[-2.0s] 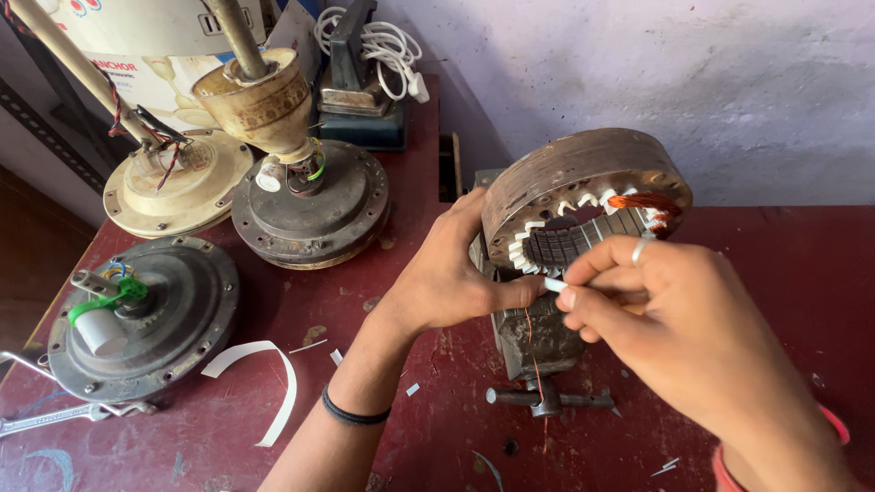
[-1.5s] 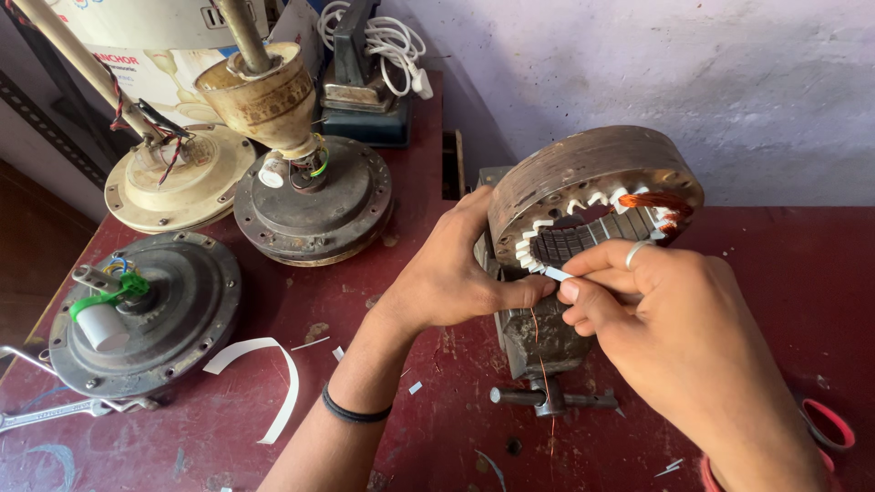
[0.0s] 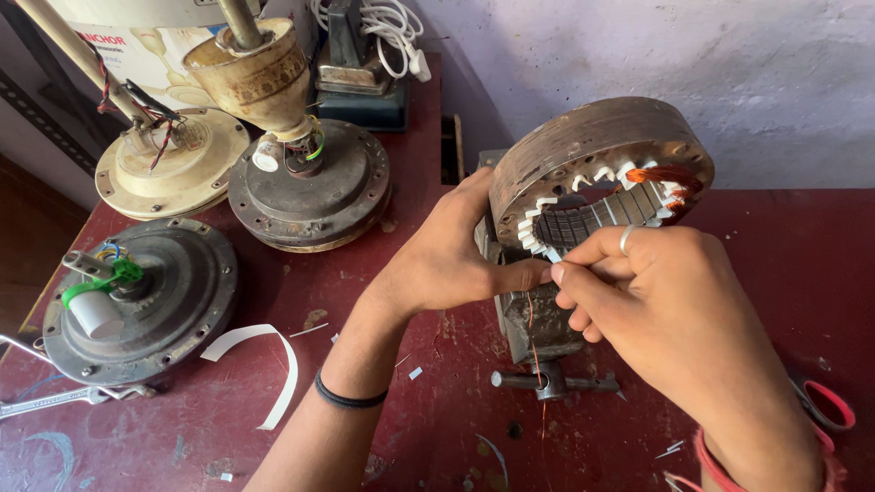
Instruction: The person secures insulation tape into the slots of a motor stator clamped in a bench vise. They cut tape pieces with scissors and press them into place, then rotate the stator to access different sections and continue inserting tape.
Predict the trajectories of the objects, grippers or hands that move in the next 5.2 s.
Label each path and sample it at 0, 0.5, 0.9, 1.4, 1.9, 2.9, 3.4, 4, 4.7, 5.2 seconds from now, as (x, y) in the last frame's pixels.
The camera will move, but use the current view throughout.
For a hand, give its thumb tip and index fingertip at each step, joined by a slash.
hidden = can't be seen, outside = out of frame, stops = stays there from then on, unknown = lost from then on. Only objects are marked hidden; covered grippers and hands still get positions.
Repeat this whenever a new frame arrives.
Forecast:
ring-shaped motor stator: (600, 178) (602, 175) (601, 176) (600, 176) (601, 176) (599, 175) (601, 174) (596, 170) (594, 171) (616, 163)
left hand: (542, 278)/(542, 183) (530, 284)/(539, 168) (546, 266)/(542, 177) (535, 271)/(540, 177) (535, 271)/(544, 193) (538, 269)/(541, 189) (535, 273)/(542, 183) (534, 278)/(533, 171) (541, 263)/(538, 174) (565, 258)/(552, 159)
right hand: (565, 274)/(557, 274) (551, 273)/(552, 264) (559, 273)/(562, 271) (572, 271)/(569, 224) (554, 265)/(557, 224) (562, 259)/(558, 214) (549, 257)/(550, 212) (544, 263)/(563, 216) (690, 273)/(676, 225) (804, 288)/(806, 272)

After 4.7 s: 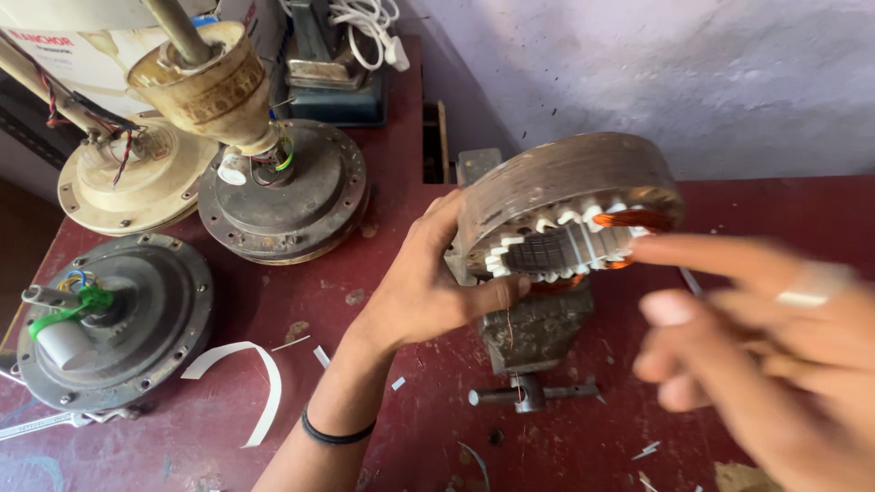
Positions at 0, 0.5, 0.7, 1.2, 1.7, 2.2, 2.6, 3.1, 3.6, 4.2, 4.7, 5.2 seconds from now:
ring-shaped motor stator: (569, 210) (612, 201) (632, 202) (663, 216) (659, 238) (656, 253) stops
metal bench vise: (533, 328) (533, 328) (533, 328) (533, 328) (533, 328) (533, 328) (527, 308) (536, 317) (535, 329) (533, 319) (534, 325) (545, 333)
left hand: (520, 292)/(518, 198) (543, 289)/(533, 183) (553, 303)/(545, 186) (568, 322)/(559, 198) (572, 319)/(555, 183) (423, 331)/(416, 274) (500, 406)/(501, 402) (455, 414)/(460, 409) (448, 428)/(440, 407) (451, 407)/(460, 415) (441, 418)/(422, 396) (454, 471)/(434, 419)
right hand: (669, 307)/(659, 252) (789, 314)/(794, 295) (730, 376)/(752, 360) (707, 372)/(809, 293) (594, 313)/(607, 201) (643, 385)/(652, 325) (586, 427)/(590, 388) (564, 429)/(567, 397) (595, 415)/(583, 409) (261, 400)/(350, 431) (228, 396)/(320, 425) (692, 403)/(698, 437)

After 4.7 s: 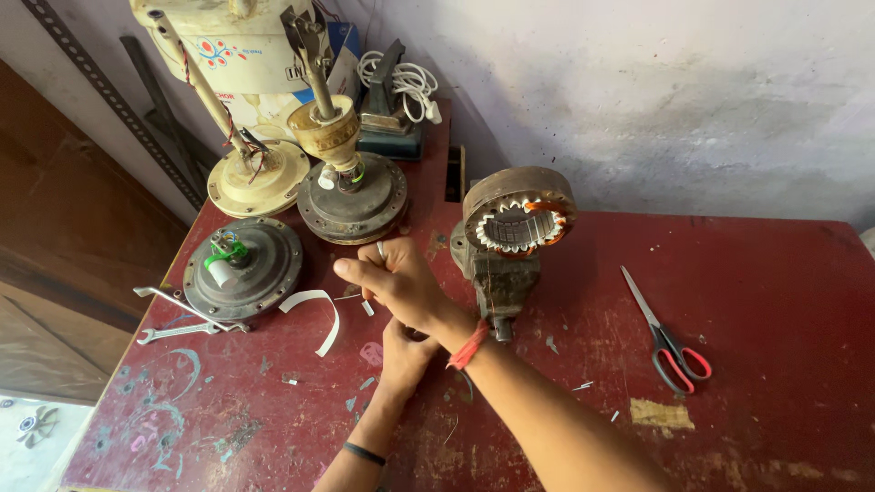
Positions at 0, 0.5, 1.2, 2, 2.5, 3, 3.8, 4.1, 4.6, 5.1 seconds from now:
ring-shaped motor stator: (520, 212) (520, 212) (520, 212) (520, 212) (520, 212) (520, 212) (526, 188) (525, 198) (523, 200) (518, 205)
left hand: (443, 328)/(432, 319) (449, 350)/(439, 323) (458, 346)/(451, 323) (449, 351)/(446, 325) (452, 349)/(450, 327) (451, 269)/(441, 232) (486, 259)/(475, 187) (490, 268)/(467, 199) (497, 280)/(467, 212) (496, 277)/(476, 202)
right hand: (351, 271)/(385, 294) (569, 300)/(573, 319) (565, 279)/(571, 269) (544, 323)/(536, 325) (544, 326)/(535, 326) (600, 219)/(589, 183) (541, 164)/(544, 152) (532, 177)/(539, 159) (513, 183)/(525, 159) (505, 192)/(518, 168)

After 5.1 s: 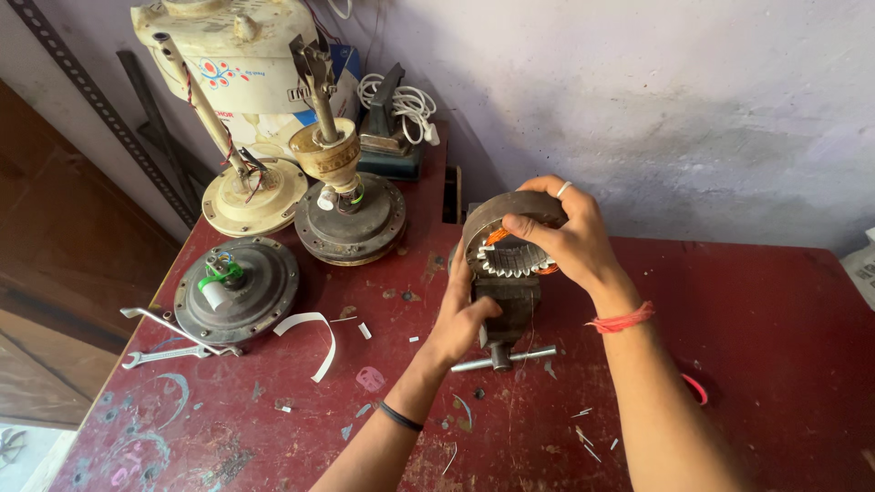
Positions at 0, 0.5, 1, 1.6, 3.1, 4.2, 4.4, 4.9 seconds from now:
left hand: (493, 305)/(475, 229) (469, 231)/(482, 211) (477, 233)/(489, 211) (495, 211)/(499, 204) stops
right hand: (505, 223)/(517, 198) (519, 221)/(523, 190) (554, 329)/(550, 327) (563, 260)/(552, 235) (571, 329)/(565, 322) (606, 333)/(602, 328) (607, 335)/(603, 331) (601, 352)/(594, 347)

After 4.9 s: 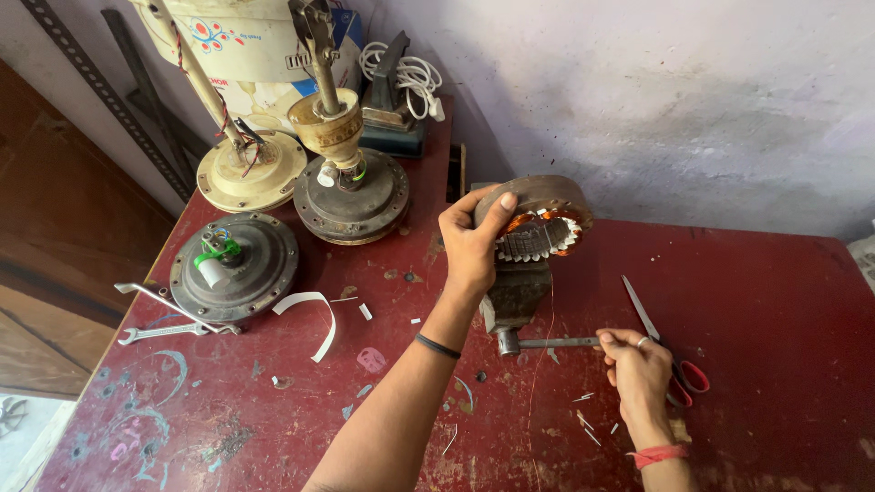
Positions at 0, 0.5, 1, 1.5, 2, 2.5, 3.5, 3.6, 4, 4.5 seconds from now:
left hand: (508, 198)/(512, 191) (510, 198)/(513, 192) (506, 198)/(510, 192) (507, 199)/(511, 192) (512, 194)/(512, 190) (512, 196)/(513, 192) (427, 230)/(436, 203) (425, 253)/(437, 231) (481, 313)/(489, 266) (480, 348)/(489, 271)
right hand: (607, 339)/(600, 334) (591, 348)/(595, 348) (548, 350)/(549, 344) (466, 371)/(460, 356) (440, 341)/(461, 352) (448, 329)/(460, 341) (447, 335)/(538, 276) (450, 335)/(532, 279) (462, 327)/(522, 304) (463, 328)/(554, 270)

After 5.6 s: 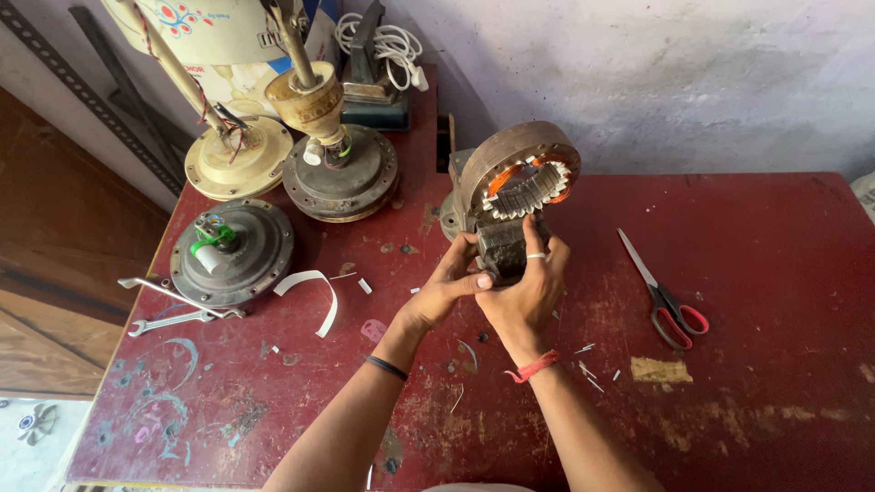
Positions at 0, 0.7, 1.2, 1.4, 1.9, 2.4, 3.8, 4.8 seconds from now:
left hand: (489, 279)/(493, 242) (491, 278)/(502, 287) (454, 256)/(462, 253) (436, 208)/(456, 193) (450, 214)/(462, 183) (441, 187)/(466, 169) (460, 245)/(459, 237) (446, 296)/(442, 288)
right hand: (482, 270)/(531, 217) (550, 323)/(556, 298) (535, 313)/(529, 297) (555, 272)/(556, 226) (555, 173)/(542, 168) (545, 192)/(525, 180) (554, 210)/(542, 201) (571, 258)/(559, 251)

